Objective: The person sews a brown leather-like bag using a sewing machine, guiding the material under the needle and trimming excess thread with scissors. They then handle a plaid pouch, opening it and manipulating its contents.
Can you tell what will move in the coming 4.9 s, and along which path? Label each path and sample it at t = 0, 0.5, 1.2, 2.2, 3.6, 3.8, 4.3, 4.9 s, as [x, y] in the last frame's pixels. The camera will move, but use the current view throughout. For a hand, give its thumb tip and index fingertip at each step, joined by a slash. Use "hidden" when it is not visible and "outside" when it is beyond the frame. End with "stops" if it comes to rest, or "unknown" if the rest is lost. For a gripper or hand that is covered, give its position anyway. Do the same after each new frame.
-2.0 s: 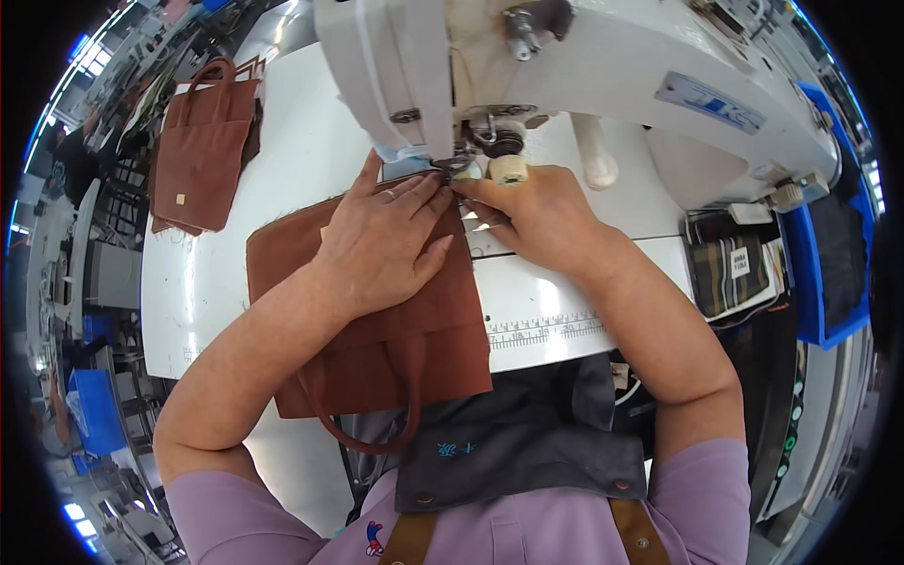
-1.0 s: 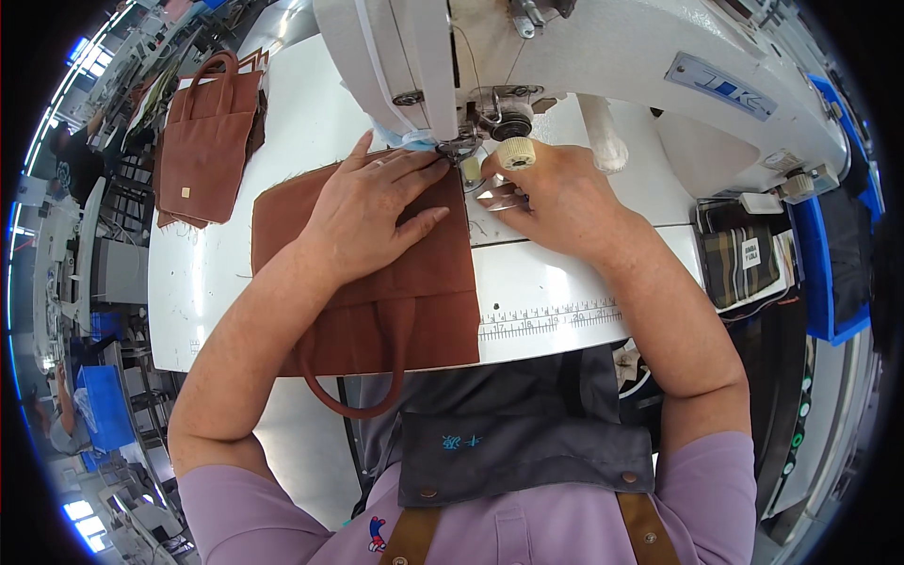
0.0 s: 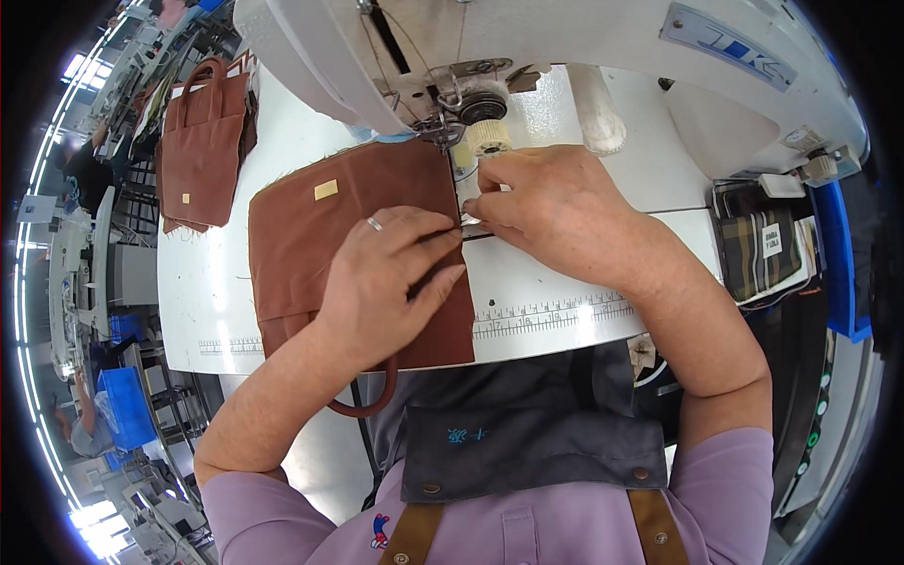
brown leather-like bag: [362, 261] [354, 247] [353, 218] [350, 213] [330, 169] [315, 224] [315, 329] [316, 438]
small metal thread snips: [473, 220] [474, 203] [500, 177] [508, 258] [509, 178] [522, 160] [548, 135] [553, 120]
left hand: [448, 269]/[450, 240] [449, 256]/[457, 220] [426, 234]/[440, 207] [449, 270]/[443, 219] [431, 185]/[423, 134] [436, 259]/[420, 188] [365, 423]/[329, 435] [345, 486]/[338, 491]
right hand: [498, 219]/[490, 206] [499, 203]/[501, 196] [492, 179]/[487, 159] [490, 241]/[494, 229] [492, 172]/[503, 161] [499, 165]/[500, 150] [525, 141]/[509, 124] [527, 127]/[510, 112]

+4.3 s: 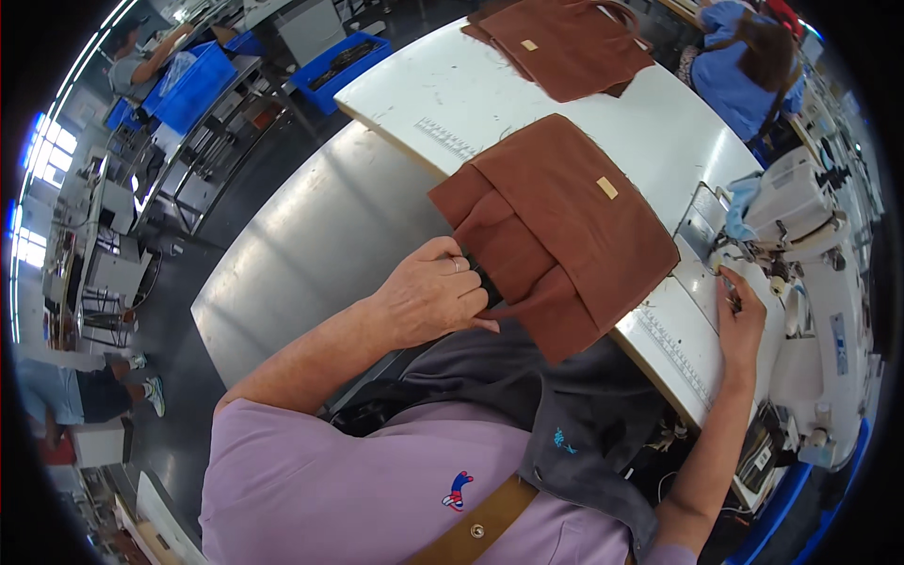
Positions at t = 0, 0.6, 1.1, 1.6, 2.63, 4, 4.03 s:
brown leather-like bag: [557, 233] [328, 285] [333, 305] hidden hidden hidden hidden
small metal thread snips: [733, 297] [739, 293] [702, 352] [715, 499] [716, 504] [709, 519] [709, 519]
plaid pouch with white label: [756, 455] [756, 455] [756, 455] [756, 455] [761, 458] [744, 475] [743, 475]
left hand: [482, 326]/[454, 304] [303, 344]/[291, 341] [357, 284]/[355, 273] [675, 402]/[692, 388] [729, 464]/[761, 409] [738, 438]/[750, 433] [736, 439]/[748, 434]
right hand: [722, 286]/[723, 271] [727, 281]/[726, 265] [700, 333]/[706, 324] [726, 475]/[725, 480] [725, 480]/[737, 493] [725, 499]/[720, 490] [725, 499]/[720, 490]

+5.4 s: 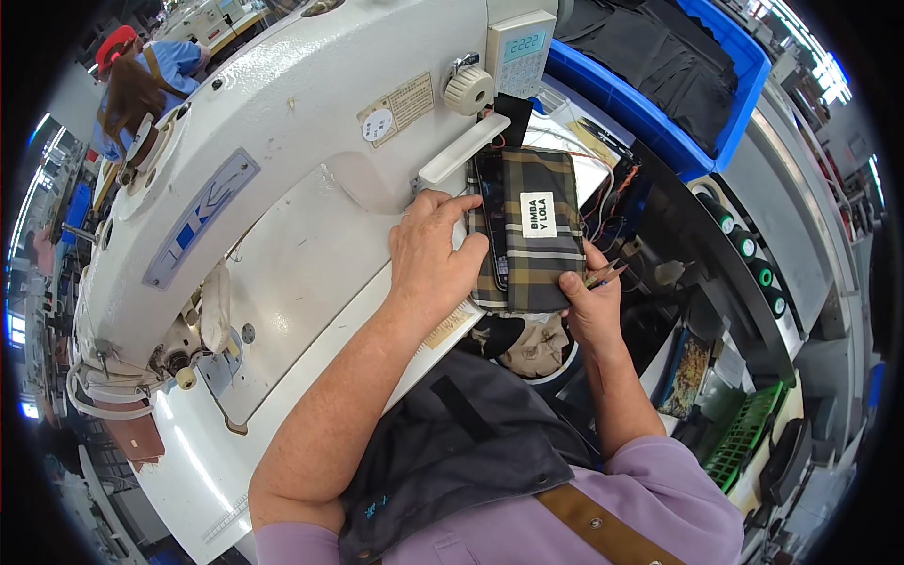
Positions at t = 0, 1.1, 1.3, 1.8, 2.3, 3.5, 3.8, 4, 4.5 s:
small metal thread snips: [602, 275] [591, 280] stops
left hand: [472, 240]/[473, 205] [464, 231]/[472, 186] [463, 227]/[470, 190] [463, 222]/[471, 196] [465, 217]/[472, 185] stops
right hand: [559, 272]/[562, 232] [531, 300]/[550, 229] [529, 299]/[545, 229] [528, 293]/[543, 229] stops

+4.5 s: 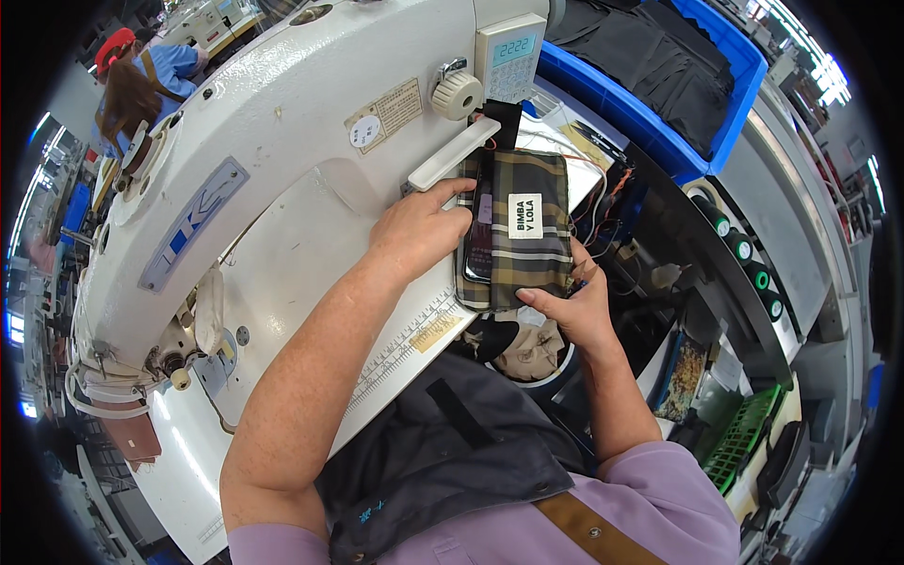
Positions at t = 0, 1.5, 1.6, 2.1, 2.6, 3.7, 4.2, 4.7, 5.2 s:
small metal thread snips: [576, 285] [577, 284] [578, 284] [593, 270] [580, 279] [561, 271] stops
plaid pouch with white label: [521, 230] [522, 229] [523, 229] [527, 232] [529, 239] [536, 238] stops
left hand: [457, 226]/[465, 189] [458, 225]/[466, 188] [461, 226]/[462, 191] [484, 302]/[446, 226] [472, 287]/[432, 232] [495, 291]/[473, 221] [525, 328]/[522, 257] [519, 324]/[522, 257] [504, 321]/[448, 234]
right hand: [516, 295]/[536, 230] [518, 293]/[535, 231] [519, 293]/[536, 231] [547, 265]/[547, 239] [531, 280]/[530, 246] [532, 283]/[518, 251] [532, 286]/[520, 251] [529, 285]/[517, 248] [540, 280]/[528, 251]

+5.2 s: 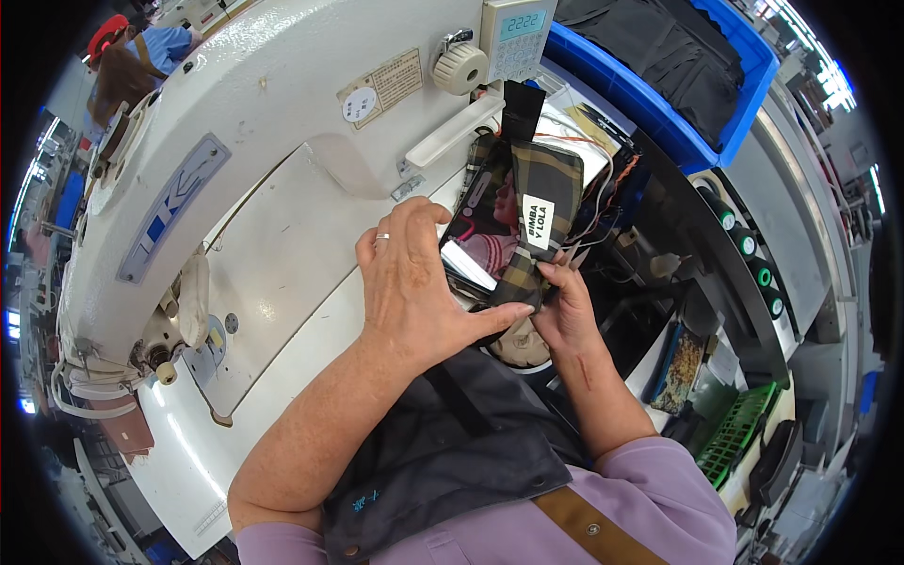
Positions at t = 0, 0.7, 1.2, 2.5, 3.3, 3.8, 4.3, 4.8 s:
small metal thread snips: [568, 260] [591, 238] [612, 220] [555, 270] [552, 275] stops
plaid pouch with white label: [538, 223] [522, 227] stops
black smartphone: [484, 223] [484, 223] [461, 210] [475, 196] [471, 228] [468, 229] stops
left hand: [503, 308]/[447, 216] [460, 285]/[427, 215] [460, 240]/[440, 186] [478, 194]/[468, 173] [466, 166]/[473, 178] [468, 168]/[471, 177] [463, 160]/[470, 171] [435, 190]/[437, 203]
right hand: [541, 266]/[529, 235] [560, 227]/[551, 235] [571, 198]/[590, 189] [528, 269]/[534, 238] stops

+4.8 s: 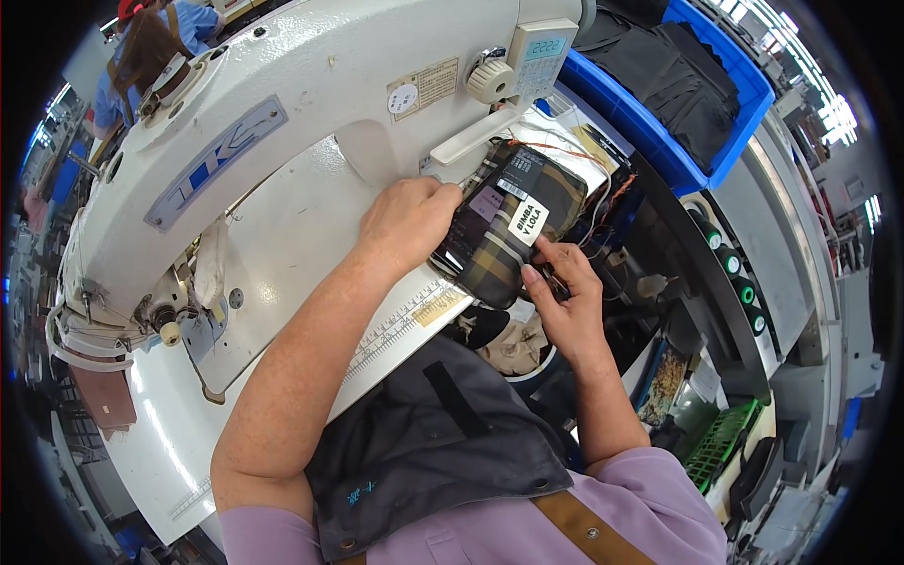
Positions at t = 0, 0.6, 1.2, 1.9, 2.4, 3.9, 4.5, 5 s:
left hand: [447, 190]/[445, 203] [469, 261]/[470, 230] [450, 279]/[453, 207] [429, 261]/[428, 198] [450, 276]/[429, 203] [481, 286]/[451, 221] [466, 282]/[454, 226] [488, 284]/[481, 215]
right hand: [524, 272]/[536, 237] [521, 274]/[533, 239] [521, 274]/[532, 238] [510, 277]/[525, 235] [506, 280]/[523, 235] [503, 269]/[512, 275] [510, 271]/[520, 280] [508, 271]/[521, 277]

